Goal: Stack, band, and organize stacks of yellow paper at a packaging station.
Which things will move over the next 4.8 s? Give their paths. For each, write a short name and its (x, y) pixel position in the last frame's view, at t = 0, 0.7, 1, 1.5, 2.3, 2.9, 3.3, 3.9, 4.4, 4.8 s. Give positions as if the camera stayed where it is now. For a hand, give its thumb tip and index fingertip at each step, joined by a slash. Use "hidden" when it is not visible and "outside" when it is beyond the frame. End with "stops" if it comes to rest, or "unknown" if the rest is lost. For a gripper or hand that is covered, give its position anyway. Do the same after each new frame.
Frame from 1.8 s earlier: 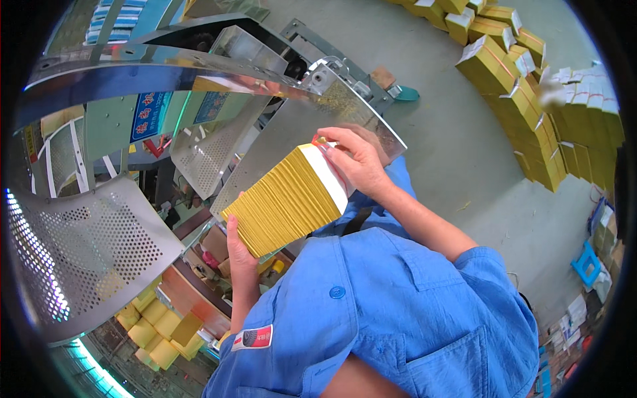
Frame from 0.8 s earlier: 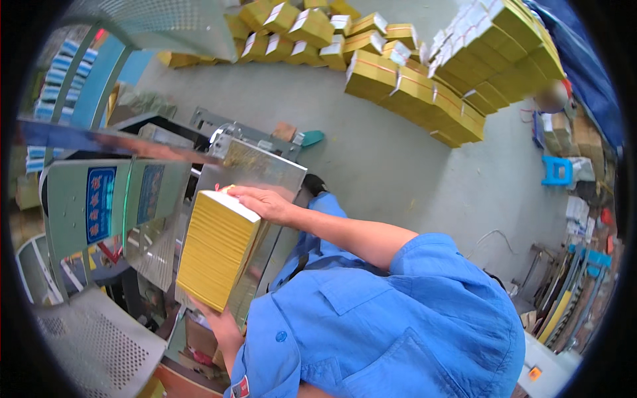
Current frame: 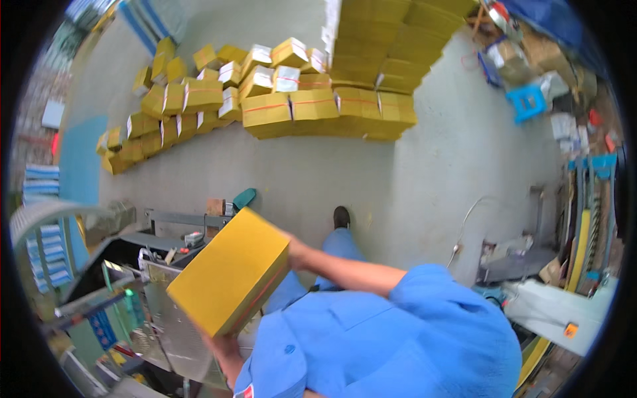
banded yellow paper bundle: (231, 272) (370, 148) (371, 124) (354, 100) (359, 99) (359, 99) hidden hidden hidden hidden
left hand: (207, 312)/(206, 297) (358, 138)/(338, 127) (361, 110)/(348, 111) (347, 95)/(336, 99) (334, 127)/(316, 119) (385, 303)/(385, 303) (396, 282)/(391, 284) outside outside outside
right hand: (261, 233)/(249, 231) (398, 145)/(386, 149) (398, 117)/(386, 125) (377, 97)/(371, 106) (388, 119)/(389, 124) (336, 159)/(337, 156) (289, 215)/(288, 211) (281, 371)/(284, 367) outside outside

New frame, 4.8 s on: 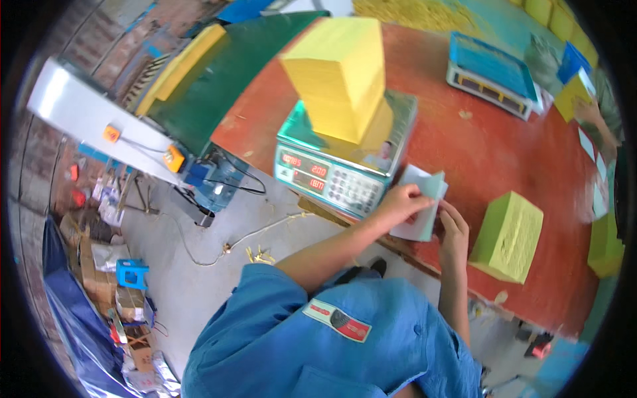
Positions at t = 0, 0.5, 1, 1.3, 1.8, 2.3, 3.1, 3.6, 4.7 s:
white paper sheet: hidden (413, 191) (413, 198) (416, 197) (415, 196) (416, 197) (418, 193) (466, 203) hidden
white paper sheet: (428, 202) (422, 195) (425, 201) (424, 201) (424, 199) (427, 205) (435, 192) (515, 242) (558, 282)
left hand: (430, 200)/(423, 201) (425, 193)/(417, 197) (412, 194)/(414, 192) (421, 200)/(419, 184) (426, 200)/(418, 187) (419, 200)/(417, 190) (416, 196)/(412, 178) (453, 196)/(468, 182) unknown
right hand: (443, 212)/(437, 202) (430, 206)/(425, 198) (433, 209)/(430, 199) (429, 211)/(427, 200) (427, 212)/(426, 200) (441, 210)/(448, 198) (431, 209)/(433, 213) (520, 271)/(525, 272) (558, 293)/(561, 291)

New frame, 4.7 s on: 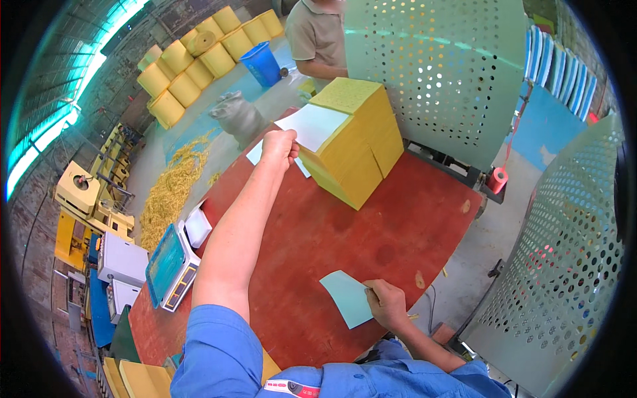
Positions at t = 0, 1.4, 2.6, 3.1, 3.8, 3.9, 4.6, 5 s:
yellow paper stack: (341, 159) (366, 182) (374, 393) outside outside outside outside outside
white paper sheet: (312, 125) (353, 148) (359, 381) hidden hidden hidden hidden hidden
white paper sheet: (347, 298) (392, 211) (389, 396) hidden outside outside hidden hidden
left hand: (295, 134)/(294, 138) (340, 137)/(331, 133) (360, 393)/(374, 359) outside/(498, 388) (478, 395)/(480, 390) (481, 397)/(483, 392) outside/(487, 393) outside/(488, 393)
right hand: (368, 291)/(366, 287) (410, 206)/(405, 201) (401, 396)/(404, 387) unknown

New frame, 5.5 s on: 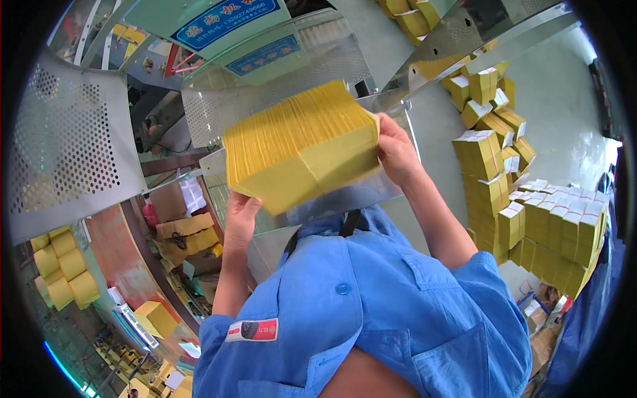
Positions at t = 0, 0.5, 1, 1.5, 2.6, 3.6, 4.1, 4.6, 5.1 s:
yellow paper stack: (302, 147) (330, 121) (322, 125) (327, 123) (308, 157) (313, 157) (303, 103) stops
left hand: (257, 194)/(255, 173) (304, 172)/(299, 155) (298, 169)/(293, 154) (305, 169)/(293, 149) (263, 168)/(270, 172) (251, 180)/(268, 164) (247, 115)/(264, 101) (250, 119)/(253, 103) (264, 119)/(264, 104)
right hand: (366, 137)/(357, 129) (399, 113)/(400, 110) (336, 149)/(333, 97) (294, 135)/(283, 83) (355, 130)/(364, 127) (373, 131)/(363, 116) (359, 87)/(349, 73) stops

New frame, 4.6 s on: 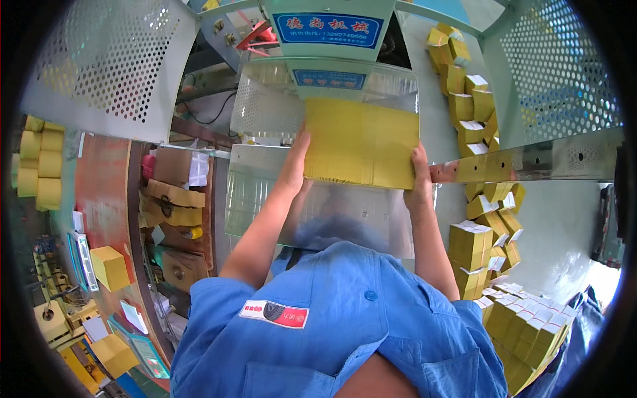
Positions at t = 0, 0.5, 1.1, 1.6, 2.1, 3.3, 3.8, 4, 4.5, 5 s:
yellow paper stack: (360, 143) (361, 145) (365, 145) (355, 143) (325, 215) (388, 282) (433, 348) (438, 362) (450, 356) (457, 329)
left hand: (309, 134)/(312, 119) (322, 141)/(323, 126) (332, 142)/(334, 133) (325, 144)/(326, 133) (274, 215)/(282, 211) (394, 266)/(392, 257) (465, 338)/(454, 337) (467, 356)/(461, 351) (466, 357)/(464, 352) (469, 334)/(469, 327)
right hand: (418, 150)/(409, 135) (419, 152)/(409, 134) (417, 153)/(405, 141) (410, 153)/(400, 144) (390, 224)/(378, 220) (418, 313)/(420, 300) (434, 376)/(435, 364) (434, 386)/(436, 376) (446, 374)/(448, 368) (456, 348)/(454, 342)

